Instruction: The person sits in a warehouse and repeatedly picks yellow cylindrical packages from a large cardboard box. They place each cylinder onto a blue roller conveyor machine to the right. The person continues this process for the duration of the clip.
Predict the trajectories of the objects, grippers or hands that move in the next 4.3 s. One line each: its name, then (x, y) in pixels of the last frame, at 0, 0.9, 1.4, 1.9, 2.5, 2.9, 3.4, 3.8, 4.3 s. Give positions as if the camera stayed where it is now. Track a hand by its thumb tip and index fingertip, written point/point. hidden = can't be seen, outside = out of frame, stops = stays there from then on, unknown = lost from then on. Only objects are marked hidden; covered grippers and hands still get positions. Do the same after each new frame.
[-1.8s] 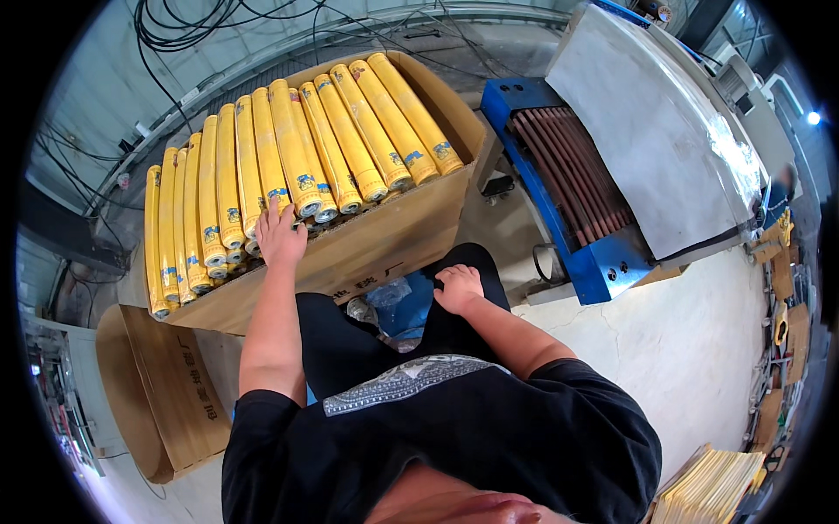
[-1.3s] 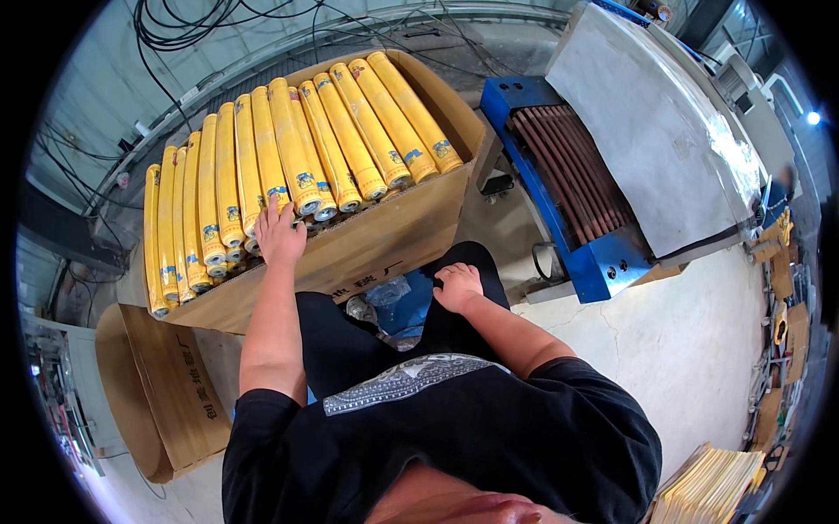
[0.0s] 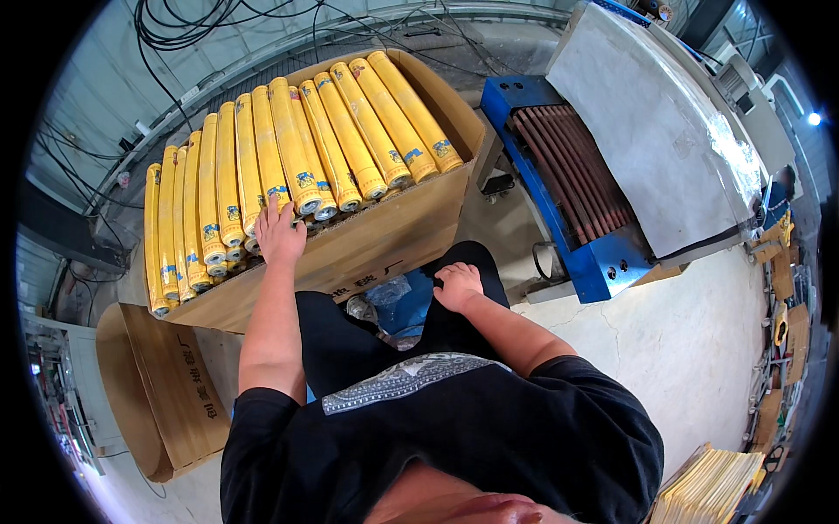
yellow wrapped roll: hidden hidden hidden hidden (595, 180) (595, 180) (562, 180) (338, 204) (145, 201)

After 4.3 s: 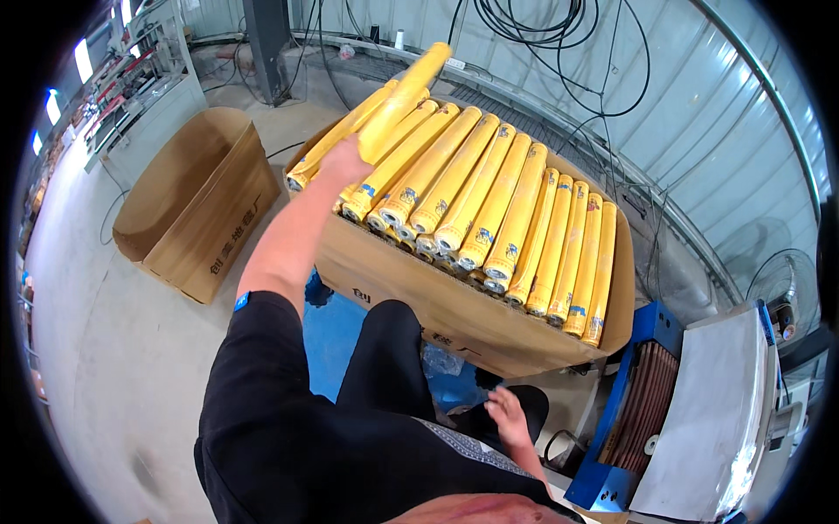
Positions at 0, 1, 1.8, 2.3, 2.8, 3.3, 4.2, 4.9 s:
yellow wrapped roll: (393, 111) (350, 126) stops
yellow wrapped roll: (652, 445) (652, 445) (652, 445) (621, 400) (462, 158) (380, 130) (373, 135) (373, 135)
left hand: (361, 166)/(352, 146) (326, 158)/(332, 137) (455, 235)/(451, 206) (531, 406)/(554, 349) (428, 222)/(412, 172) (343, 186)/(347, 166) (461, 279)/(463, 270) unknown
right hand: (489, 407)/(496, 388) (469, 419)/(472, 409) (576, 425)/(573, 413) (542, 384)/(548, 366) (518, 371)/(517, 352) (509, 410)/(503, 403) (549, 421)/(541, 414) (551, 421)/(540, 414)

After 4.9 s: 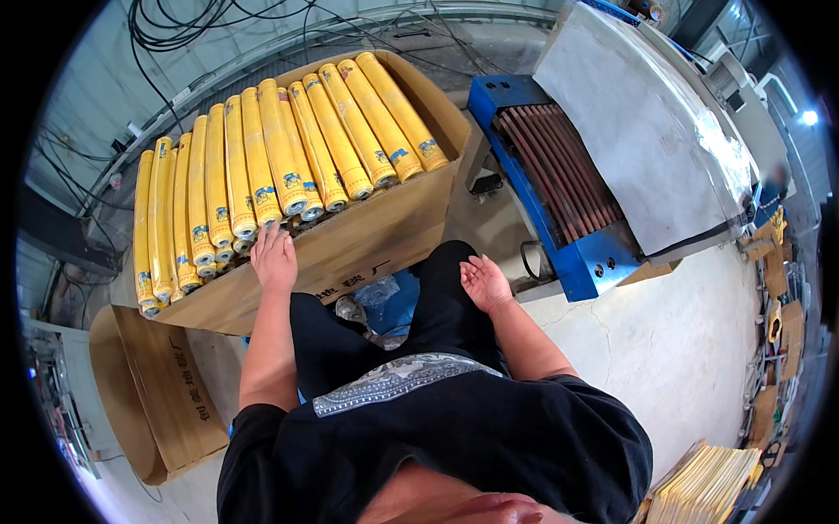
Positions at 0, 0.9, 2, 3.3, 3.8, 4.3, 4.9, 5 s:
yellow wrapped roll: hidden hidden hidden (568, 188) (467, 220) (220, 165) (163, 210) (162, 209)
right hand: (484, 255)/(471, 259) (487, 254)/(471, 258) (486, 252)/(470, 258) (573, 204)/(547, 187) (425, 290)/(415, 273) (405, 302)/(396, 292) (415, 298)/(410, 296) (417, 296)/(411, 295)

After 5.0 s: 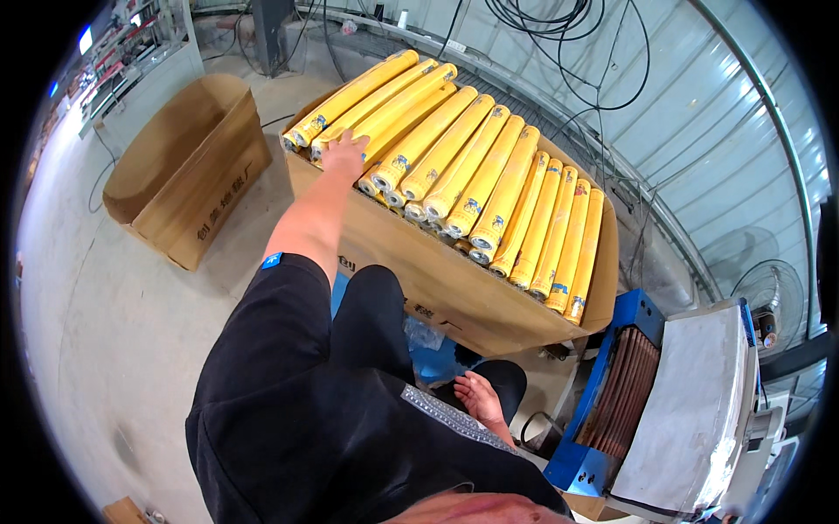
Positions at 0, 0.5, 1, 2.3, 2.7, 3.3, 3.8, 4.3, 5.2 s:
left hand: (351, 161)/(365, 139) (356, 154)/(358, 136) (353, 150)/(341, 135) (434, 230)/(444, 203) unknown
right hand: (474, 380)/(466, 373) (480, 382)/(473, 375) (481, 380)/(472, 375) (493, 374)/(479, 369) (495, 374)/(480, 369) (609, 421)/(606, 402) (612, 433)/(610, 412) (607, 431)/(604, 410) (604, 428)/(601, 410)

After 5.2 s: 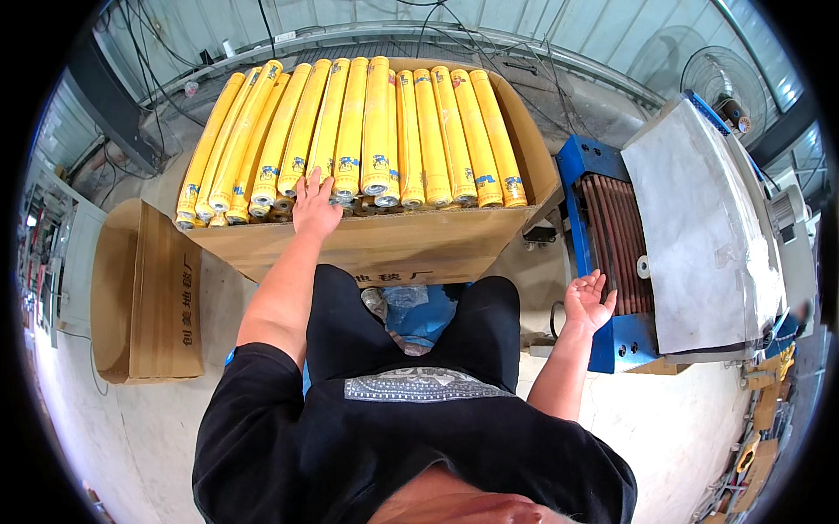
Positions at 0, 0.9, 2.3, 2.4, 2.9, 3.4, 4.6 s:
yellow wrapped roll: (644, 267) (613, 264) (261, 127) (265, 123) (261, 128) (257, 134) (257, 134)
yellow wrapped roll: hidden hidden (633, 276) (633, 276) (621, 276) (551, 271) (279, 133)
right hand: (617, 291)/(604, 275) (616, 278)/(588, 265) (544, 289)/(534, 280) (576, 291)/(560, 281) (621, 287)/(599, 272) (487, 306)/(487, 291) (518, 297)/(500, 295)

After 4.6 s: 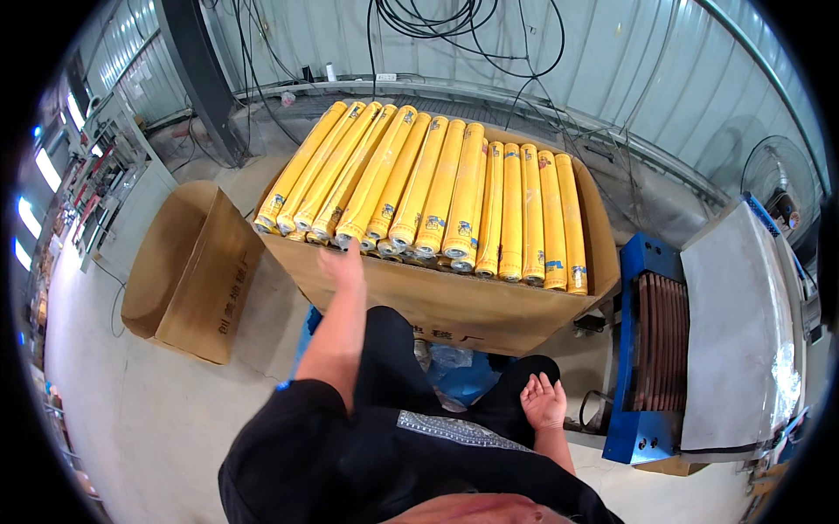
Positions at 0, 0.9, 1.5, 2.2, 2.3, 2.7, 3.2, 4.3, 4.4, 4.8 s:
yellow wrapped roll: (375, 174) (384, 161) (398, 170) stops
left hand: (349, 236)/(332, 240) (348, 202)/(353, 214) (389, 247)/(382, 248) (424, 271)/(419, 271) stops
right hand: (559, 379)/(543, 373) (552, 374)/(536, 370) (553, 372)/(533, 366) (559, 373)/(535, 367) (559, 374)/(535, 367) (559, 374)/(536, 369) (558, 375)/(536, 369) (600, 380)/(582, 368) (618, 383)/(598, 367) (642, 377)/(625, 357)

